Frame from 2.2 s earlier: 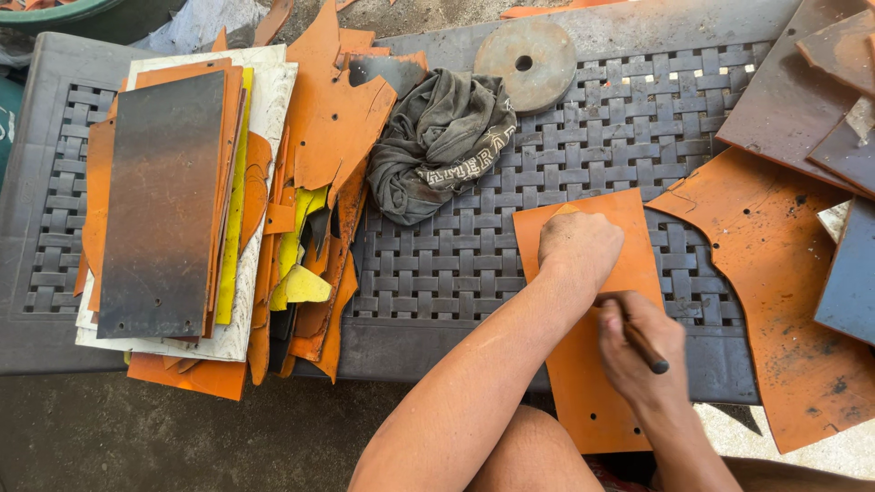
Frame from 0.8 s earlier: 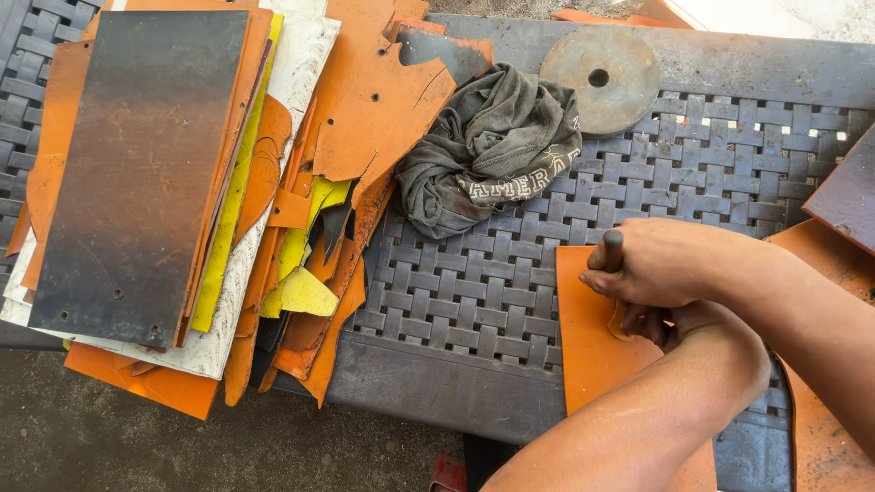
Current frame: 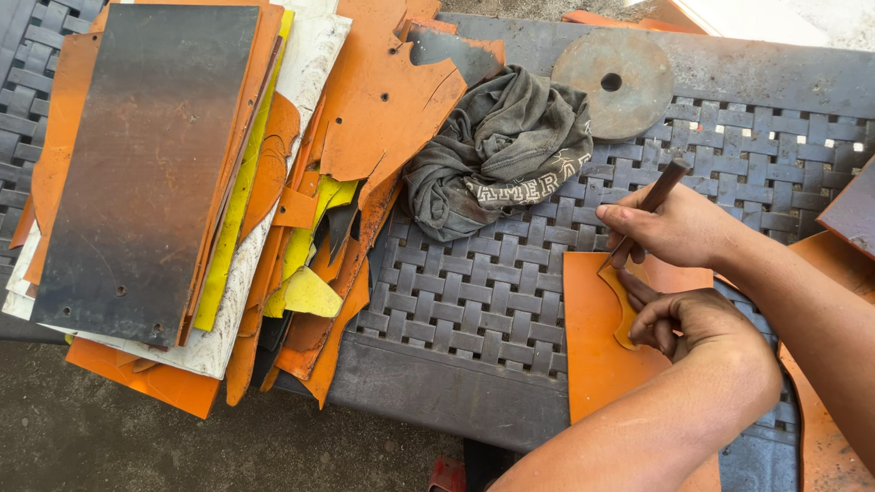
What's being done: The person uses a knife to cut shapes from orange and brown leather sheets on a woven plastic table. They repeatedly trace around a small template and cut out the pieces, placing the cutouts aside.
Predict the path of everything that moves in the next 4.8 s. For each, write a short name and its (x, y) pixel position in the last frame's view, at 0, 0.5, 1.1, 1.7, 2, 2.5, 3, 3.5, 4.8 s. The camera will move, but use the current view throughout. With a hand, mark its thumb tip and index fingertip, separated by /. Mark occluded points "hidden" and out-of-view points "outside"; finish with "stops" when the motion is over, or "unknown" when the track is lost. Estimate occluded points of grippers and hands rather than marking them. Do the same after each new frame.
wooden-handled scribing awl: (648, 208) (737, 188) (683, 400) (705, 413) (720, 381) (711, 377) stops
small curved orange template: (622, 303) (616, 293) (589, 372) (609, 362) (675, 316) (670, 305) stops
left hand: (650, 333)/(638, 321) (657, 346)/(631, 318) (559, 401)/(547, 370) (601, 387)/(601, 337) (663, 343)/(649, 295) (642, 322)/(650, 291) (638, 320)/(647, 292) (628, 317)/(645, 290) (624, 318)/(647, 290)
right hand: (597, 209)/(614, 244) (690, 193)/(722, 209) (668, 375)/(681, 365) (653, 389)/(675, 351) (665, 367)/(687, 318) (664, 361)/(683, 316) (661, 357)/(680, 314) (659, 357)/(679, 313) (655, 356)/(672, 318)

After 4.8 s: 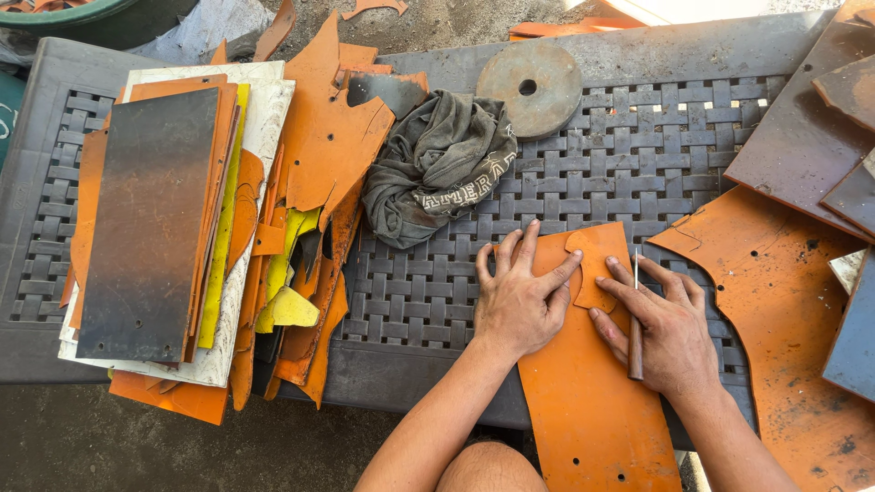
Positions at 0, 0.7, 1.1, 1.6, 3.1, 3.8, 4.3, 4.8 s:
wooden-handled scribing awl: (636, 325) (640, 319) (672, 229) (665, 225) (653, 354) (601, 201) (575, 219) (550, 255)
small curved orange template: (593, 272) (594, 252) (584, 245) (583, 248) hidden (587, 277) (586, 281) (586, 290)
left hand: (562, 287)/(580, 261) (581, 292)/(588, 258) (588, 301)/(585, 288) (583, 303)/(586, 275) (595, 291)/(600, 280) (643, 314)/(635, 296) (653, 321)/(642, 307) (652, 321)/(638, 309)
right hand: (591, 317)/(602, 281) (609, 313)/(611, 279) (638, 199)/(608, 221) (621, 205)/(597, 224) (611, 315)/(607, 332) (548, 226)/(575, 256) (533, 243)/(561, 268) (521, 256)/(534, 248)

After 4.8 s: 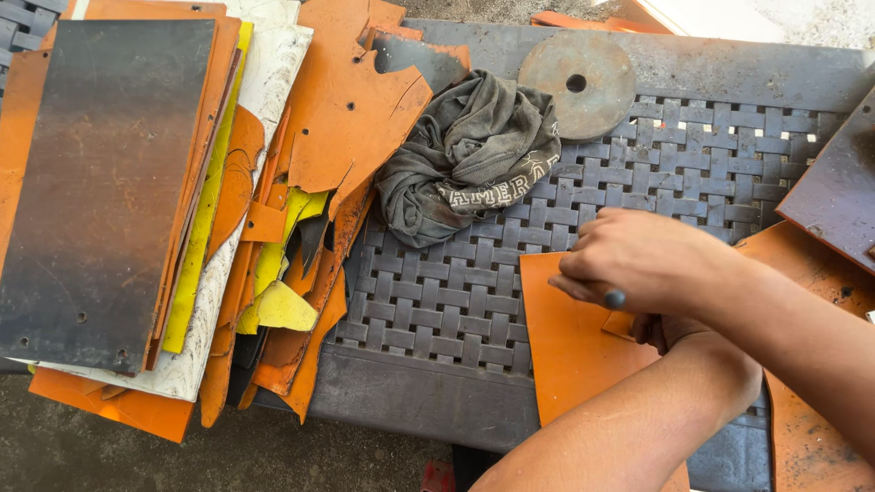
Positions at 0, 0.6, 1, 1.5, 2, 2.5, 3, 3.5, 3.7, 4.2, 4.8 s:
wooden-handled scribing awl: (610, 295) (621, 204) (780, 198) (687, 426) (619, 380) (627, 351) (568, 306) (603, 318) (614, 354) (640, 472) (646, 419)
small curved orange template: (619, 324) (630, 299) (627, 289) (563, 364) (585, 419) (585, 408) (582, 412) (584, 416) (584, 416) (599, 436) (589, 353)
rectangular orange sheet with two holes: (602, 379) (602, 379) (602, 379) (602, 379) (602, 379) (602, 379) (602, 379) (602, 379) (602, 379) (600, 368) (618, 331)
left hand: (694, 369)/(678, 353) (688, 369)/(672, 353) (678, 362)/(667, 340) (569, 407)/(543, 338) (568, 440)/(559, 430) (572, 433)/(550, 429) (568, 436)/(545, 429) (572, 437)/(556, 427) (569, 436)/(551, 425) (564, 425)/(572, 419) (587, 396)/(578, 358)
right hand: (575, 292)/(587, 283) (572, 219)/(608, 249) (698, 180)/(685, 219) (661, 400)/(683, 391) (613, 377)/(599, 318) (616, 365)/(596, 291) (547, 301)/(537, 256) (589, 309)/(587, 268) (612, 351)/(594, 308) (635, 448)/(622, 404) (625, 400)/(640, 359)

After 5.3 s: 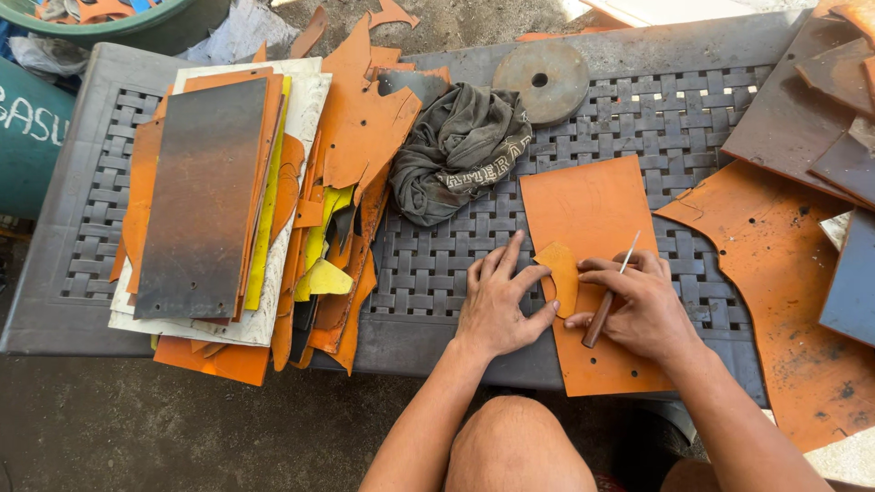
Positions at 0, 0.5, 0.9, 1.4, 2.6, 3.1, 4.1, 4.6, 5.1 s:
wooden-handled scribing awl: (606, 301) (595, 297) (592, 296) (593, 296) (594, 297) (595, 297) (627, 215) (626, 346) (577, 386)
small curved orange template: (559, 277) (560, 275) (559, 272) (559, 273) (559, 275) (559, 268) (562, 261) (561, 260) (555, 259)
left hand: (552, 309)/(545, 274) (542, 309)/(547, 270) (542, 308)/(548, 268) (543, 308)/(548, 269) (537, 295)/(550, 269) (559, 305)/(553, 272) (537, 295)/(541, 282) (549, 292)/(545, 291) (573, 275)/(573, 279)
right hand: (566, 326)/(581, 278) (559, 325)/(569, 266) (556, 325)/(568, 267) (556, 325)/(566, 267) (559, 324)/(566, 267) (562, 322)/(567, 267) (594, 205)/(585, 231) (595, 308)/(585, 326) (552, 354)/(555, 335)

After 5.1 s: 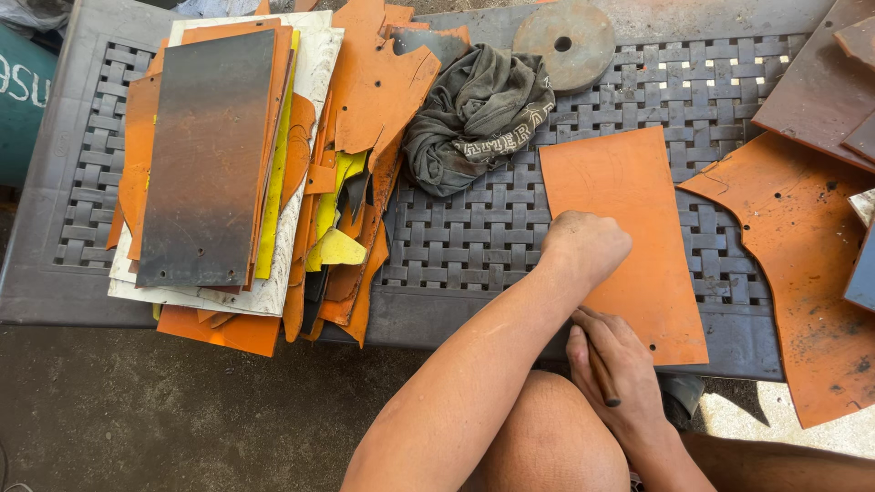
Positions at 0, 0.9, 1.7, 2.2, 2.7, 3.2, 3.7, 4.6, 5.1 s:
wooden-handled scribing awl: (599, 366) (754, 242) (579, 210) (565, 205) (588, 168) (587, 164) (715, 250) (667, 288) (652, 300)
small curved orange template: (574, 240) (563, 238) (565, 266) (567, 268) (571, 260) (567, 259) (572, 267) (593, 261) (611, 252)
left hand: (592, 256)/(591, 260) (605, 276)/(600, 263) (612, 296)/(598, 284) (605, 292)/(591, 276) (589, 285)/(580, 262) (591, 287)/(576, 268) (588, 315)/(577, 305) (589, 294)/(570, 249) (599, 276)/(605, 230)
right hand: (574, 334)/(575, 315) (725, 199)/(687, 217) (540, 227)/(564, 253) (537, 232)/(568, 243) (550, 171)/(564, 201) (549, 171)/(565, 197) (679, 216)/(685, 211) (637, 270)/(634, 242) (613, 291)/(623, 263)

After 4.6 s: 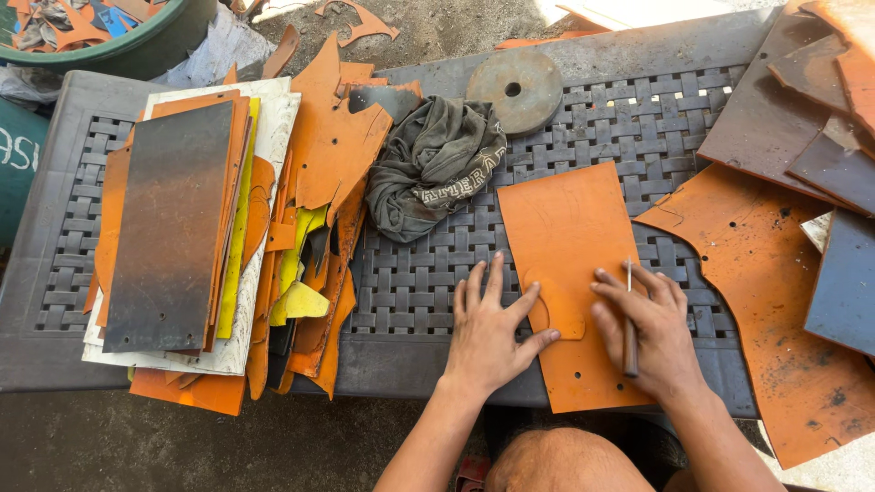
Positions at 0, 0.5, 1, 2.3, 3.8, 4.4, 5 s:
wooden-handled scribing awl: (630, 328) (619, 339) (620, 333) (620, 333) (616, 331) (616, 323) (636, 243)
small curved orange template: (558, 302) (576, 290) (577, 285) (574, 286) (578, 285) (580, 277) (583, 290)
left hand: (554, 336)/(535, 290) (566, 316)/(570, 269) (566, 316)/(569, 269) unknown
right hand: (599, 310)/(595, 282) (580, 331)/(589, 302) (578, 327)/(588, 302) (576, 329)/(587, 303) (578, 326)/(590, 299) (587, 324)/(594, 295) (601, 229)/(586, 243)

